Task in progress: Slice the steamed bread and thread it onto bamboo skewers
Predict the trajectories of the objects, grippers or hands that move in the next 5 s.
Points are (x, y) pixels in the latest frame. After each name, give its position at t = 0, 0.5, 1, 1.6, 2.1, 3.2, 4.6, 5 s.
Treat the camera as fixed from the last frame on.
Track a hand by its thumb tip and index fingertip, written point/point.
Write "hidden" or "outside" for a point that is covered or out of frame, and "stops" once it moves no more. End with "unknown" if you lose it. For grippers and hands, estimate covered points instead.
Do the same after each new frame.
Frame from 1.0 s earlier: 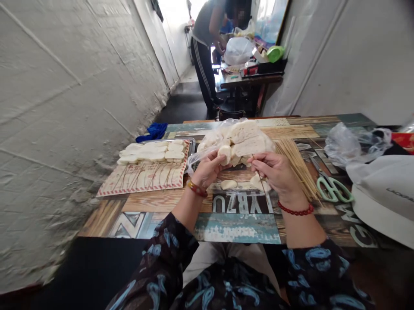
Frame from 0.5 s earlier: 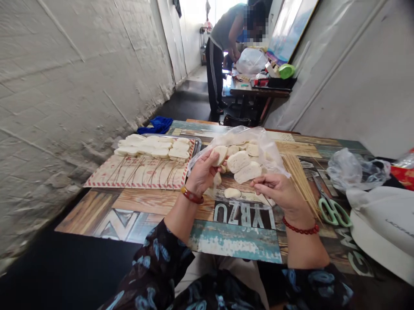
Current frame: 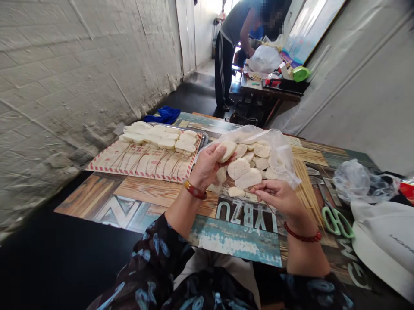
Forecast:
bamboo skewer with two steamed bread slices: (245, 175) (273, 161) (295, 152) (295, 151) (289, 152) (269, 156) (266, 160) (244, 171)
small oval steamed bread slice: (226, 151) (233, 152) (248, 180) (250, 182) (250, 181) (250, 181) (250, 181) hidden
small steamed bread slice: hidden hidden hidden hidden hidden hidden (245, 152) (231, 150)
left hand: (230, 148)/(230, 147) (236, 153)/(234, 147) (250, 182)/(250, 178) (248, 185)/(251, 182) (246, 174)/(248, 171) (225, 163)/(227, 162) (252, 159)/(247, 145) (232, 150)/(231, 142)
right hand: (252, 193)/(250, 194) (274, 183)/(270, 182) (290, 176)/(284, 175) (291, 174)/(285, 174) (286, 176)/(281, 176) (269, 175)/(268, 176) (271, 181)/(266, 181) (253, 189)/(249, 190)

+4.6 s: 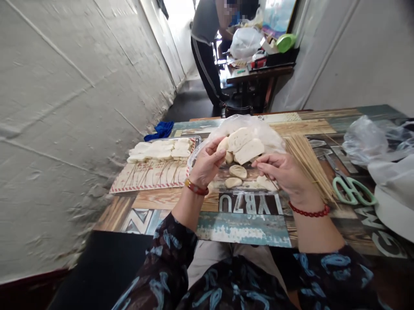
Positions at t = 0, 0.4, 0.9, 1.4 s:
bamboo skewer with two steamed bread slices: (246, 147) (231, 163) stops
small steamed bread slice: (223, 146) (213, 147) (207, 149) (209, 148)
left hand: (228, 151)/(225, 139) (212, 147)/(212, 140) (203, 147)/(205, 144) (206, 147)/(207, 144)
right hand: (254, 167)/(252, 168) (242, 178)/(240, 180) stops

